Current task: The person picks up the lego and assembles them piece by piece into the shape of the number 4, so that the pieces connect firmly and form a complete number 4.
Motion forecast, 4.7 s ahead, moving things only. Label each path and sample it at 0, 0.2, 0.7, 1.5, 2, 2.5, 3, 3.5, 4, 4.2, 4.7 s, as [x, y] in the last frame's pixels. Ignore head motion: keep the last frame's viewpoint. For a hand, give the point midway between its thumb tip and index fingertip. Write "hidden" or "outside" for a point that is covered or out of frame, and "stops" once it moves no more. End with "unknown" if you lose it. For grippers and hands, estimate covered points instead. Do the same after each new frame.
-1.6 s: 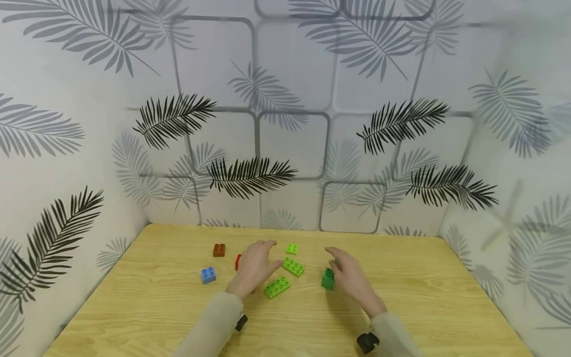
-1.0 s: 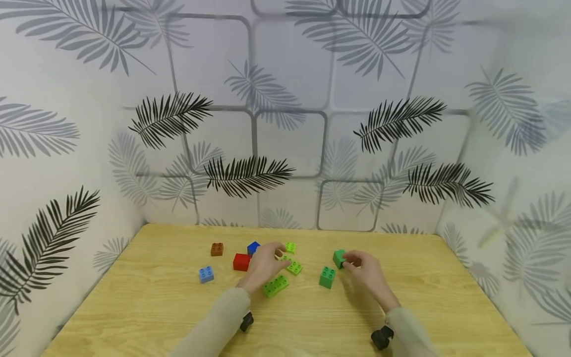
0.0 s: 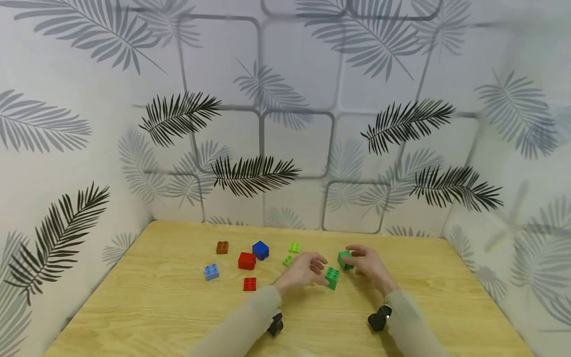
green square brick: [332, 278] [332, 278] [332, 278] [322, 277] stops
green square brick: [345, 260] [345, 260] [345, 262] [344, 263] [337, 261] [333, 258] [331, 256] [325, 259] stops
right hand: [341, 247] [338, 247] [337, 250] [337, 250] [335, 250] [333, 251] [331, 247] [325, 251] stops

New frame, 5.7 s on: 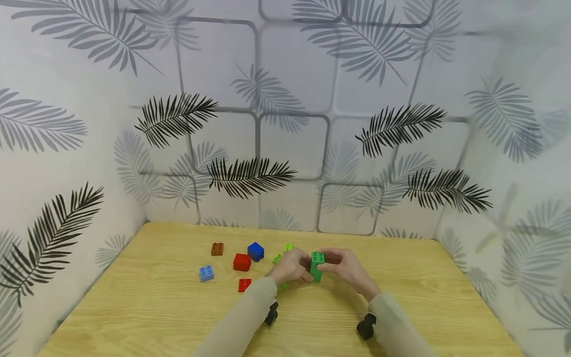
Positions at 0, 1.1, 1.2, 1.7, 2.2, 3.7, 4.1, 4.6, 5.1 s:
long lime green plate: hidden [275, 287] [275, 287] [275, 287] [276, 285] [296, 250] [305, 252] [312, 255] [312, 255]
left hand: [315, 265] [296, 266] [295, 267] [286, 274] [285, 277] [302, 244] [311, 246] [318, 248] [320, 249]

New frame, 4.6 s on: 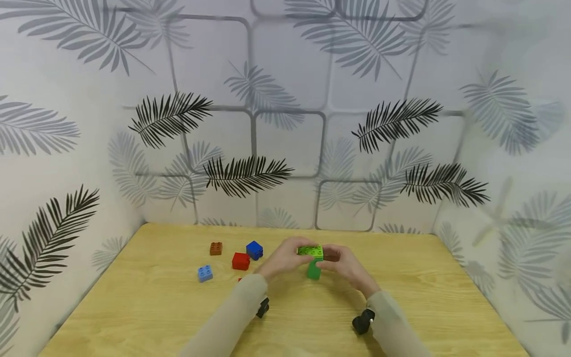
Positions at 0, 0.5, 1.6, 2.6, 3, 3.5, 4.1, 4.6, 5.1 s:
long lime green plate: [287, 263] [287, 263] [287, 263] [287, 263] [285, 266] [283, 270] [283, 268] [284, 250] [290, 246]
left hand: [316, 246] [318, 246] [315, 246] [292, 252] [288, 259] [287, 261] [286, 260] [289, 244] [297, 240]

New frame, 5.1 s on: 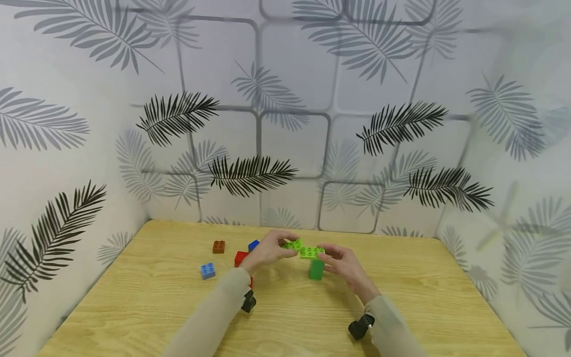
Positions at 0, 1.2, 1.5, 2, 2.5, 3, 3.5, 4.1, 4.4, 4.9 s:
left hand: [300, 240] [312, 241] [312, 241] [311, 241] [298, 241] [289, 247] [270, 261] [257, 267] [256, 274] [258, 276]

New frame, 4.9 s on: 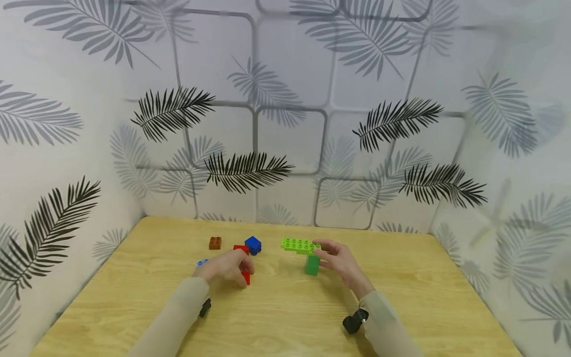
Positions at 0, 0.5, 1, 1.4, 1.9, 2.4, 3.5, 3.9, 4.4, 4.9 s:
flat red square plate: [245, 278] [252, 262] [267, 250] [278, 251] [285, 251] [290, 253] stops
left hand: [254, 272] [262, 259] [276, 242] [286, 242] [293, 241] [297, 241] [297, 234] [288, 232] [287, 238] [283, 242]

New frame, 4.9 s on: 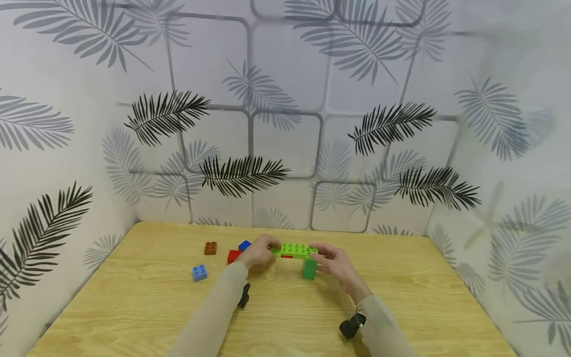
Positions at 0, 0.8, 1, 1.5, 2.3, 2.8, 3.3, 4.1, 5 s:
small lime green square plate: [276, 252] [273, 258] [273, 255] [273, 241] [287, 237] [305, 241] [311, 247] stops
left hand: [279, 246] [277, 252] [278, 248] [279, 234] [292, 232] [307, 236] [314, 244] stops

